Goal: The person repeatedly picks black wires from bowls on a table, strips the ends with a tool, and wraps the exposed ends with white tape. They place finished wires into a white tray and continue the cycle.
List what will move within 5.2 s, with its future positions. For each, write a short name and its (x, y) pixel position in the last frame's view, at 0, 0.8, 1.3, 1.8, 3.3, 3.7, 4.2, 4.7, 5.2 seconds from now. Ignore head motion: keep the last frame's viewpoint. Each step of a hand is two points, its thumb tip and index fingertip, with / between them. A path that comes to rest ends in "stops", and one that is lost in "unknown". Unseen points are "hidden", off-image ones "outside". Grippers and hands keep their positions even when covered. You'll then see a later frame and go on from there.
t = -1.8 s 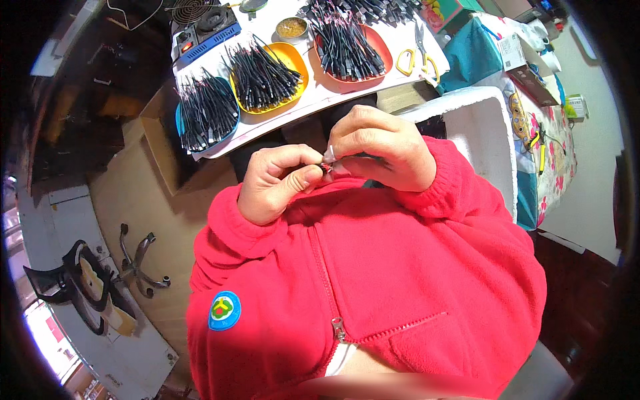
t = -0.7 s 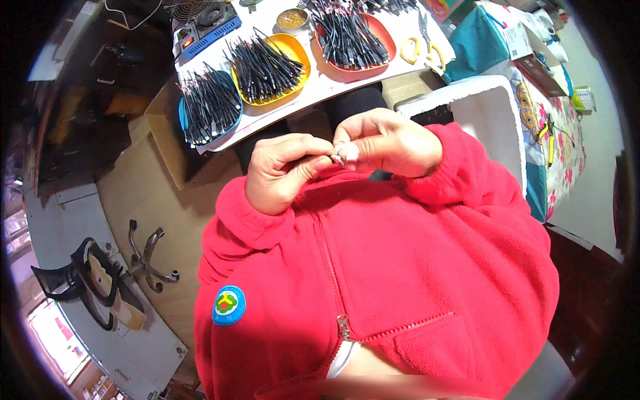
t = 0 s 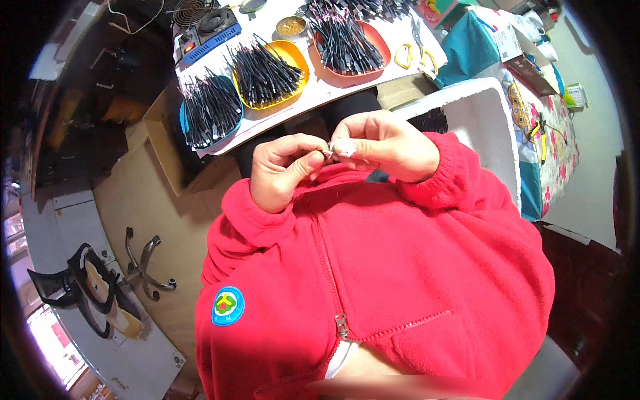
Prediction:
black multi-head cable assembly: (329, 153) (326, 152) (325, 127) (298, 56) (264, 17) (279, 24) (267, 21) (214, 16) (215, 18)
left hand: (319, 157)/(326, 152) (317, 162)/(325, 149) (317, 136)/(323, 125) (288, 59)/(294, 53) (257, 25)/(254, 21) (263, 35)/(264, 35) (256, 29)/(255, 27) (202, 29)/(199, 26) (202, 31)/(199, 29)
right hand: (344, 146)/(338, 152) (342, 143)/(334, 134) (334, 130)/(335, 120) (349, 74)/(342, 59) (333, 108)/(325, 106) (331, 109)/(323, 107) (335, 111)/(326, 108) (332, 114)/(325, 112) (331, 114)/(322, 112)

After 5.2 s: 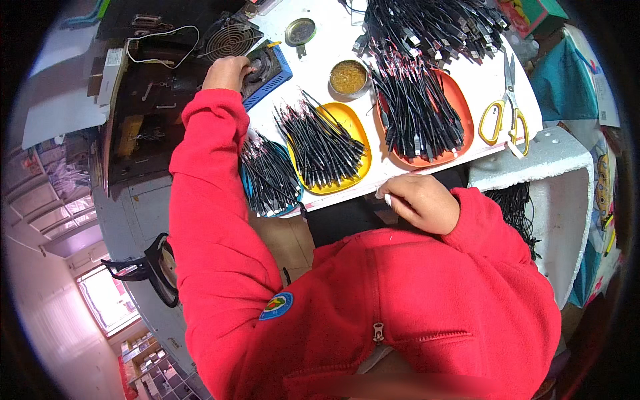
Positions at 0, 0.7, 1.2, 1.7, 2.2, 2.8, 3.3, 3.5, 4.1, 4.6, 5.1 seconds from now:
black multi-head cable assembly: (252, 68) (237, 79) (408, 298) (564, 205) (524, 207) (524, 211) hidden hidden hidden hidden hidden
short black cable: hidden hidden hidden hidden hidden hidden hidden hidden (329, 100) (336, 144) (337, 147)
left hand: (248, 68)/(245, 65) (233, 79)/(230, 74) (377, 353)/(382, 285) (262, 130)/(264, 113) outside outside (252, 148)/(245, 151) (275, 152)/(265, 158) (273, 152)/(268, 156) (258, 161)/(255, 166) (282, 133)/(276, 141)
right hand: (394, 200)/(385, 195) (391, 213)/(383, 204) (427, 309)/(426, 285) (556, 218)/(550, 223) (529, 201)/(532, 198) (530, 212)/(533, 205) (486, 215)/(489, 219) (377, 159)/(387, 154) (341, 104)/(348, 101) (345, 154)/(351, 148) (343, 168)/(348, 161)

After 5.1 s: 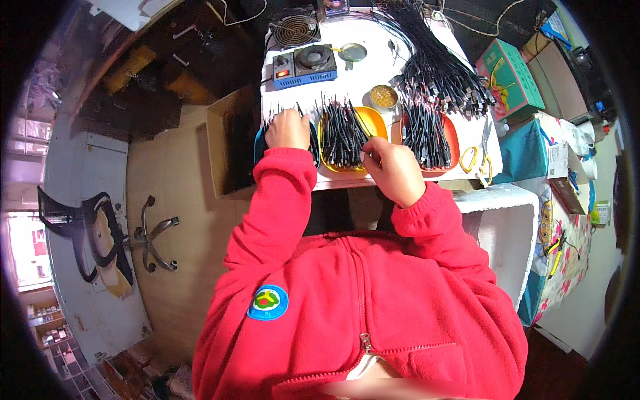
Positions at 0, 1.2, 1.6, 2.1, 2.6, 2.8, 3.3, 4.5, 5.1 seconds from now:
short black cable: hidden (270, 123) (279, 140) (295, 120) (331, 168) (349, 177) (366, 191) (376, 195) (383, 191)
short black cable: (366, 138) (360, 151) (358, 167) (356, 165) (352, 177) (360, 180) (371, 192) (378, 194) (386, 191)
left hand: (307, 119)/(296, 124) (279, 114)/(277, 118) (279, 124)/(287, 119) (288, 106)/(290, 106) (332, 143)/(339, 134) (349, 152)/(358, 144) (369, 173)/(377, 165) (367, 193)/(378, 194) (379, 196)/(388, 187)
right hand: (365, 155)/(369, 152) (359, 162)/(362, 158) (358, 169)/(360, 165) (355, 170)/(357, 166) (357, 185)/(358, 181) (364, 189)/(362, 180) (390, 170)/(385, 161) (394, 186)/(387, 176) (401, 184)/(397, 178)

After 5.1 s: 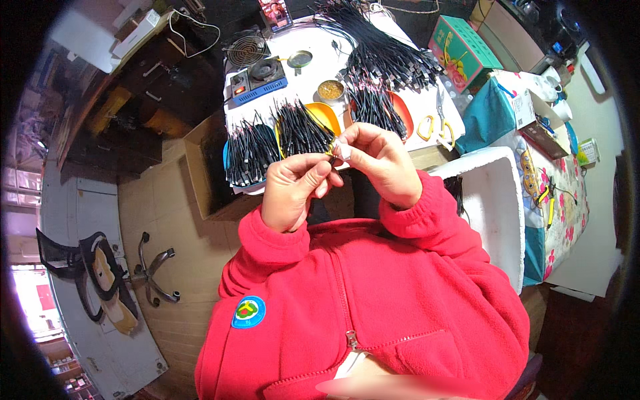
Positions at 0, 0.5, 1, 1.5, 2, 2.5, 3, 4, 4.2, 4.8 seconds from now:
short black cable: (329, 163) (347, 158) (335, 146) (337, 153) (332, 157) (347, 149) (350, 149) (356, 153) (347, 143) (335, 136)
short black cable: (331, 162) (349, 157) (337, 145) (339, 154) (334, 158) (348, 149) (351, 148) (357, 153) (348, 143) (336, 136)
short black cable: hidden hidden (386, 114) (390, 137) (353, 156) (352, 145) (353, 148) (358, 153) (349, 143) (337, 136)
left hand: (326, 168)/(334, 160) (344, 162)/(350, 155) (333, 142)/(338, 142) (332, 136)/(340, 135) (330, 139)/(338, 136) (344, 147)/(351, 141) (347, 149)/(353, 146) (352, 156)/(359, 160) (347, 146)/(354, 149) (332, 139)/(341, 143)
right hand: (342, 151)/(339, 148) (361, 139)/(351, 135) (391, 115)/(397, 115) (393, 144)/(395, 148) (359, 168)/(359, 168) (355, 142)/(356, 138) (361, 149)/(361, 143) (377, 121)/(371, 121) (397, 51)/(401, 49) (361, 47)/(364, 43)

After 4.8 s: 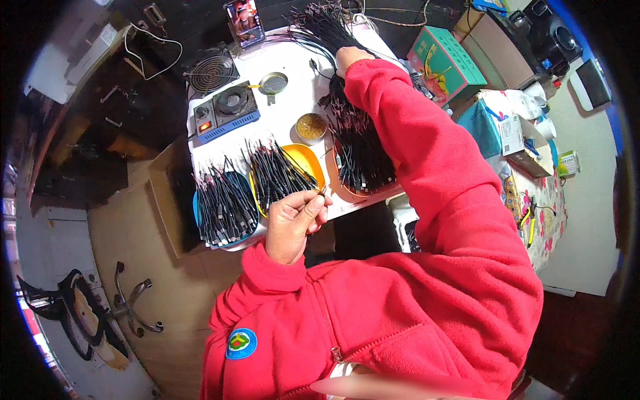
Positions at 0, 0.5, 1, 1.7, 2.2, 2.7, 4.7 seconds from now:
short black cable: (322, 194) (314, 195) (316, 199) (300, 192) (210, 237) (214, 298) (207, 266)
short black cable: (323, 194) (315, 195) (317, 199) (302, 192) (212, 237) (215, 298) (207, 266)
short black cable: (324, 194) (316, 195) (318, 199) (306, 195) (215, 240) (216, 298) (208, 266)
long black USB cable: hidden (339, 49) (371, 22) (352, 232) (234, 313) (266, 283) (254, 266)
left hand: (319, 199)/(329, 201) (311, 199)/(321, 201) (314, 202)/(325, 203) (274, 162)/(293, 158) (175, 218)/(188, 221) (207, 276)/(213, 290) (200, 251)/(205, 261)
right hand: (342, 66)/(345, 61) (337, 62)/(344, 58) (370, 20)/(378, 31) (366, 220)/(373, 213) (348, 281)/(344, 270) (316, 120)/(307, 120) (247, 43)/(287, 17)

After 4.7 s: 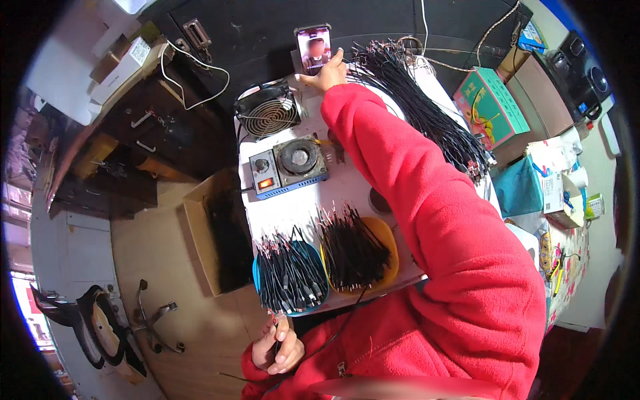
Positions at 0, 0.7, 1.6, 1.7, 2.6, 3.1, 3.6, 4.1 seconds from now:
smartphone: (314, 47) (313, 55) (314, 55) (314, 55) (321, 65) stops
short black cable: (277, 342) (276, 343) (274, 340) (274, 340) (309, 398) (296, 392) outside (385, 365)
short black cable: (278, 342) (277, 343) (275, 340) (275, 340) (310, 398) (298, 392) outside (386, 364)
short black cable: (279, 342) (278, 343) (276, 340) (276, 340) (311, 398) (300, 392) outside (387, 364)
long black USB cable: (328, 343) (328, 342) (326, 339) (326, 339) (350, 392) outside (362, 369) (393, 366)
left hand: (269, 327)/(276, 338) (269, 326)/(277, 338) (267, 323)/(275, 334) (267, 323)/(275, 334) (304, 380)/(311, 393) (262, 387)/(283, 389) outside (379, 369)/(392, 363)
right hand: (301, 78)/(344, 52) (302, 42)/(332, 22) (312, 30)/(322, 20) (314, 31)/(324, 20) (374, 312)/(350, 301) outside (370, 341)/(370, 338) (417, 358)/(408, 344)

